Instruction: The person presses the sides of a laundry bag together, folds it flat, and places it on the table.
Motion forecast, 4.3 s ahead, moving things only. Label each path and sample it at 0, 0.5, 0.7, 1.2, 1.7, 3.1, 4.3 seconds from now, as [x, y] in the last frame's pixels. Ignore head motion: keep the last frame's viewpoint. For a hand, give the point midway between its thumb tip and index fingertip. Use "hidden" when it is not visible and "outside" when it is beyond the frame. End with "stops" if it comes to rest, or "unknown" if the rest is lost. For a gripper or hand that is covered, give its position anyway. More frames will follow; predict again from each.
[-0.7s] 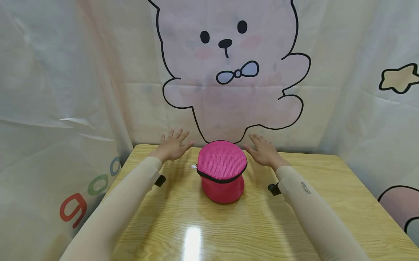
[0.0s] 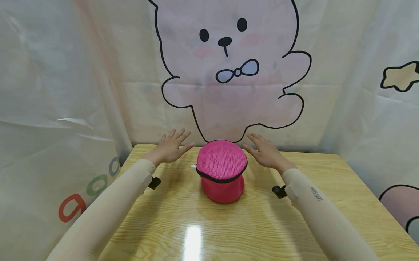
right hand: [249, 140] [249, 141] [247, 142] [243, 146] [238, 149] [229, 154] unknown

